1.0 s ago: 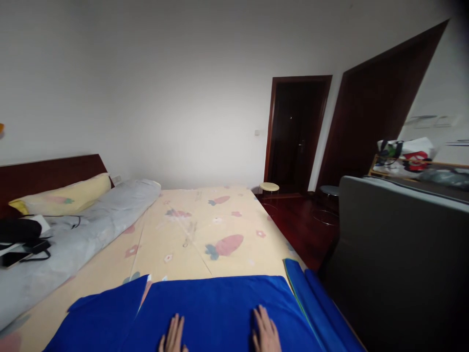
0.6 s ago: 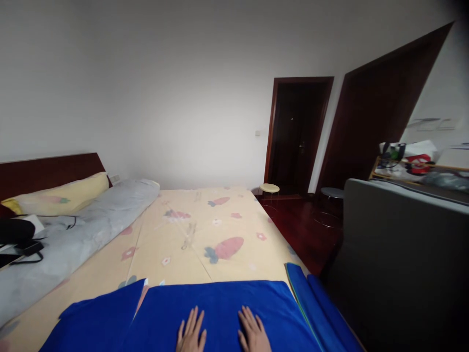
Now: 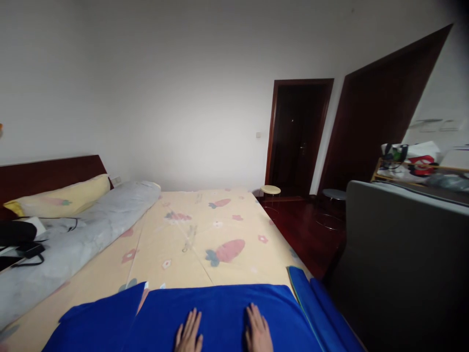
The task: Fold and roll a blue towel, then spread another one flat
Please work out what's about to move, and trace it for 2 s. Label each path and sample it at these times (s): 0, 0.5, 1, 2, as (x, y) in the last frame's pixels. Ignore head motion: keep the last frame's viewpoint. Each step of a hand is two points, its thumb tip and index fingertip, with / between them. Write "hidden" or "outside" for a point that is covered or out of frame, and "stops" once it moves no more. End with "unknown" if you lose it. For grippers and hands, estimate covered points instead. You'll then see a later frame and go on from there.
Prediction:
blue towel: (220, 324) (219, 313) stops
left hand: (197, 334)/(198, 312) (186, 309)/(184, 295) (168, 299)/(162, 287) (167, 299)/(157, 288)
right hand: (250, 329)/(247, 309) (259, 306)/(261, 293) (272, 301)/(278, 288) (268, 297)/(276, 284)

